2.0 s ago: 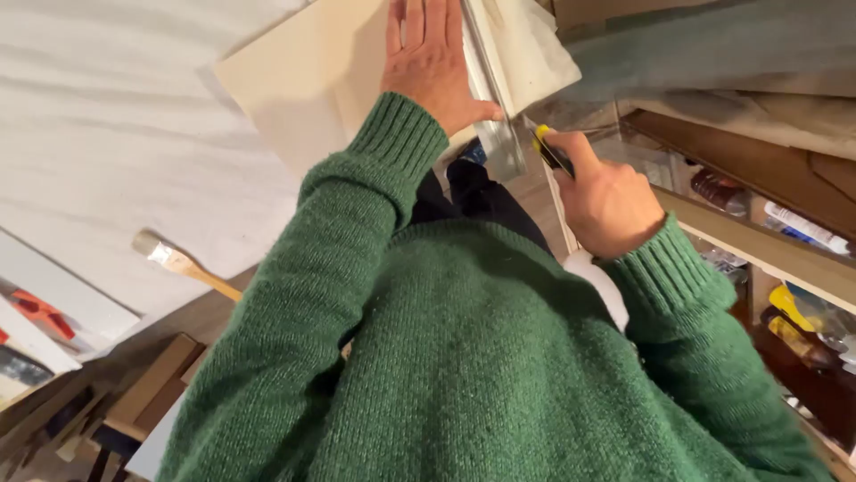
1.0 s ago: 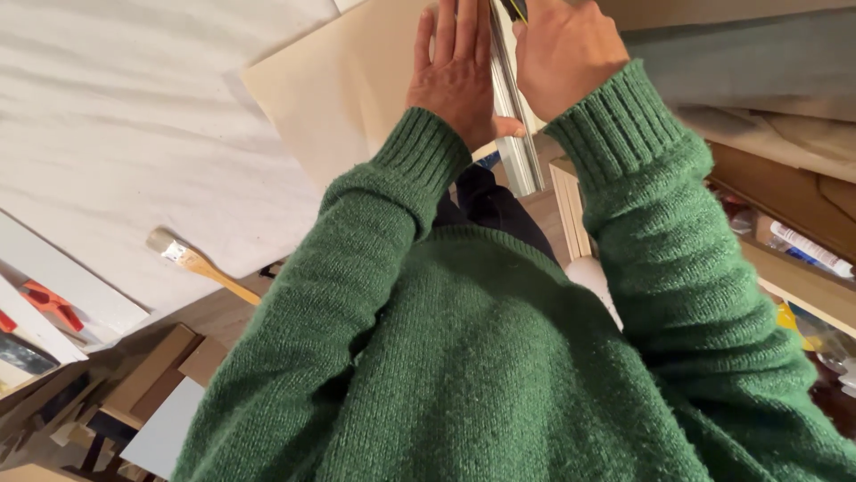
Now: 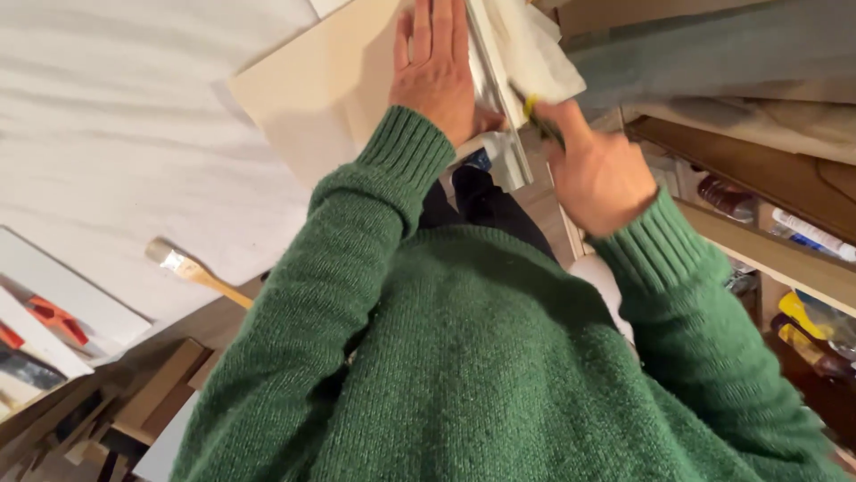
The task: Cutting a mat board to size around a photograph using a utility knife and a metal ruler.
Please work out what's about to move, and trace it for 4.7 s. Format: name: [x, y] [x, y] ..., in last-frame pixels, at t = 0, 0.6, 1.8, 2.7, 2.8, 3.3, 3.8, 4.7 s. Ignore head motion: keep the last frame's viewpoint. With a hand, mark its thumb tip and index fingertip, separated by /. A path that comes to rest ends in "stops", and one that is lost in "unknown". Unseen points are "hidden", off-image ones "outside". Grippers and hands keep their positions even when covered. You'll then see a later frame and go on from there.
yellow and black utility knife: [542, 118] [502, 0] [556, 179] [481, 1] [480, 7] [528, 138] [539, 118] [480, 5]
stack of cream mat sheets: [345, 94] [338, 94] [345, 91] [333, 89] [330, 90] [335, 91] [340, 88] [329, 83]
right hand: [549, 148]/[546, 103] [507, 14]/outside [559, 201]/[557, 168] [484, 19]/[499, 3] [487, 22]/[499, 6] [534, 167]/[529, 124] [545, 150]/[545, 109] [509, 70]/[511, 43]

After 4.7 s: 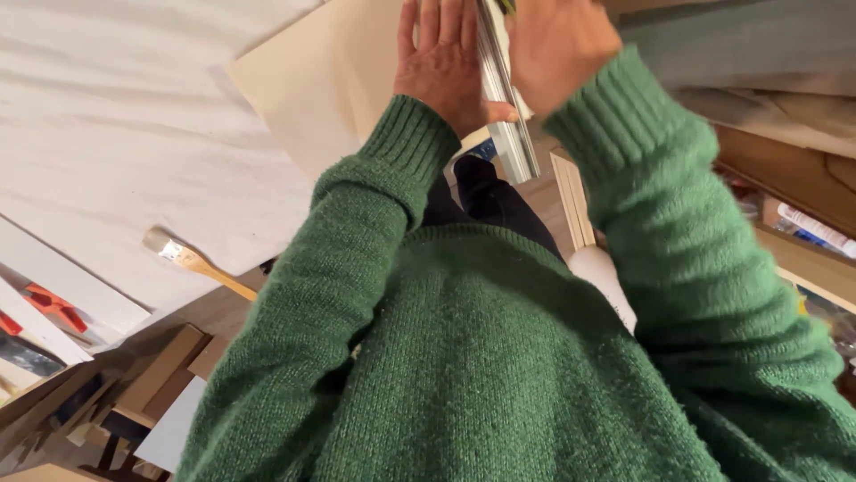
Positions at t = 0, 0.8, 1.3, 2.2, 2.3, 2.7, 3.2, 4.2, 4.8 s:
yellow and black utility knife: [506, 7] [593, 185] [523, 159] [563, 22] [568, 19] [565, 21] [552, 14] [531, 12] outside
metal ruler: [496, 67] [512, 68] [437, 75] [124, 91] stops
stack of cream mat sheets: [348, 83] [359, 77] [351, 91] [396, 85] [394, 81] [404, 73] [407, 64] [402, 77] [453, 60]
left hand: [517, 115]/outside [527, 108]/[483, 8] [473, 94]/[392, 8] [346, 164]/[347, 128] [391, 163]/[398, 126] [400, 159]/[409, 118] [416, 155]/[421, 110] [314, 148]/[302, 138] [353, 127]/[346, 116]
right hand: [533, 74]/[536, 46] [581, 216]/[586, 188] [491, 197]/[507, 170] [532, 62]/[555, 61] [533, 60]/[558, 59] [531, 61]/[554, 58] [525, 57]/[531, 53] [506, 58]/[516, 49] [576, 26]/[590, 14]

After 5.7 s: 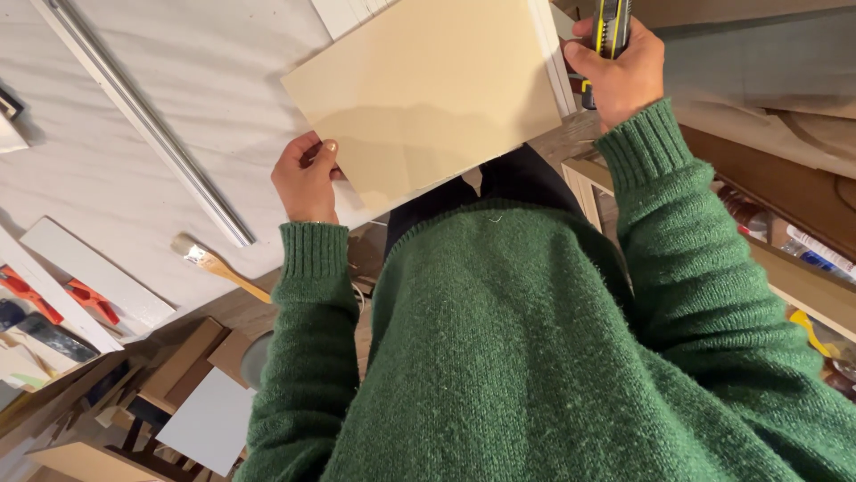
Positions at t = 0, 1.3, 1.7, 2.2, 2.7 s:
yellow and black utility knife: [610, 27] [586, 30] [587, 5] outside outside
stack of cream mat sheets: [425, 87] [430, 85] [442, 76] [452, 66] [452, 68]
narrow cream offcut strip: [551, 56] [560, 64] [551, 44] [556, 19] [567, 28]
left hand: [330, 143]/[327, 136] [525, 67]/[509, 14] [528, 65]/[511, 13] stops
right hand: [571, 49]/[582, 33] [562, 19]/[568, 16] [552, 28]/[565, 7] [564, 17]/[565, 2] [567, 11]/outside

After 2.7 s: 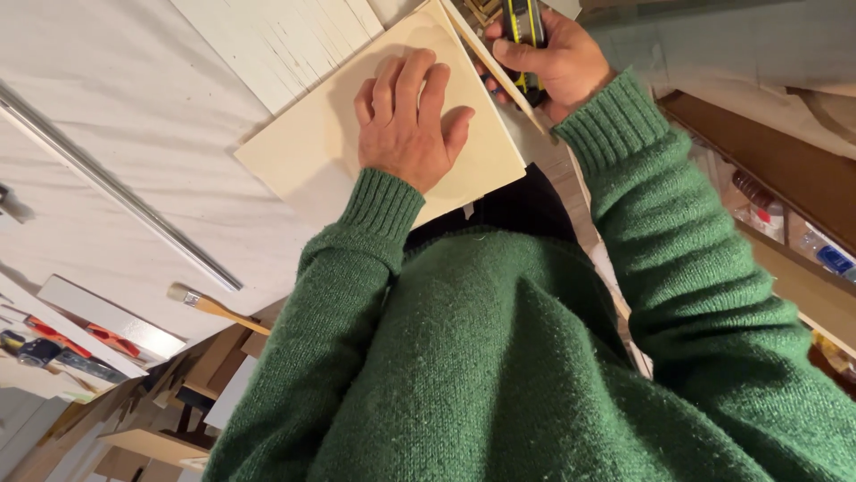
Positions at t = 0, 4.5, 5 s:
stack of cream mat sheets: [381, 127] [362, 148] [380, 146]
narrow cream offcut strip: [498, 70] [475, 73] hidden
left hand: [465, 109]/[438, 65] [533, 167]/[537, 146] [542, 177]/[534, 162]

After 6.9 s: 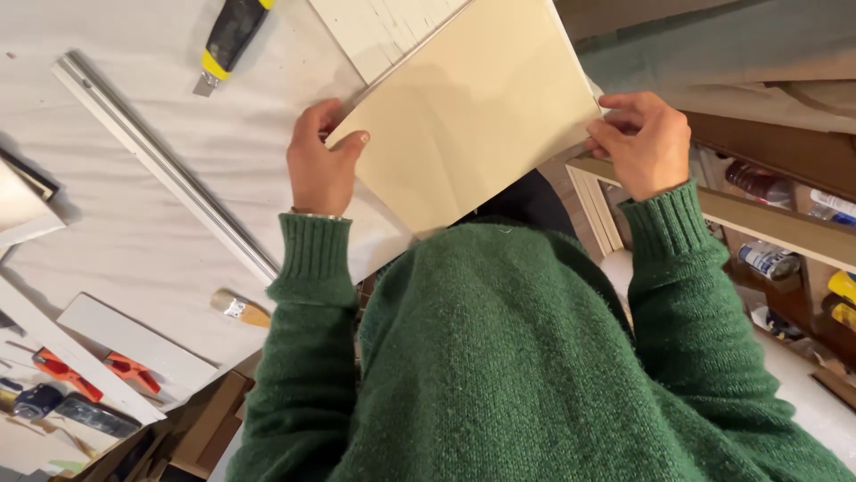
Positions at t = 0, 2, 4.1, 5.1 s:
stack of cream mat sheets: [465, 107] [110, 148] [96, 114] [65, 242]
white-bordered photograph of a child: hidden [461, 110] [426, 99] [481, 61]
left hand: [362, 135]/[337, 107] [118, 229]/[109, 219] [115, 128]/[103, 119] [109, 233]/[91, 221]
right hand: [595, 124]/[604, 106] [330, 42]/[344, 44] outside [606, 77]/[596, 89]

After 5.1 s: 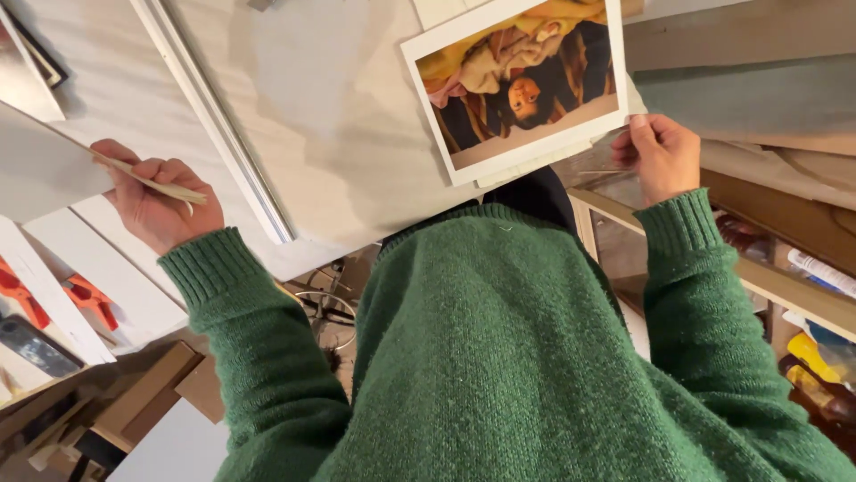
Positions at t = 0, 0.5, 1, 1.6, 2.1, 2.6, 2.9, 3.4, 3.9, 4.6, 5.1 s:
stack of cream mat sheets: [60, 163] [44, 321] [49, 418] outside outside outside [0, 114] [11, 91] [6, 85] [9, 48] outside
white-bordered photograph of a child: [519, 80] [497, 84] stops
flat brush with wooden handle: hidden [237, 251] [223, 262] [171, 366] [287, 217] [581, 73] [490, 156] [525, 145] [521, 174] [638, 94] [624, 76]
left hand: [111, 165]/[95, 148] [14, 308]/[13, 292] [16, 420]/[7, 411] [77, 278]/[57, 249] unknown
right hand: [636, 120]/[624, 129] [381, 182]/[371, 174] [265, 301]/[262, 298] [185, 317]/[178, 328] [289, 218]/[281, 215] [574, 111]/[568, 85] [483, 184]/[471, 153] [527, 192]/[524, 161] [514, 207]/[509, 183] [602, 143]/[596, 127] [614, 115]/[601, 99]

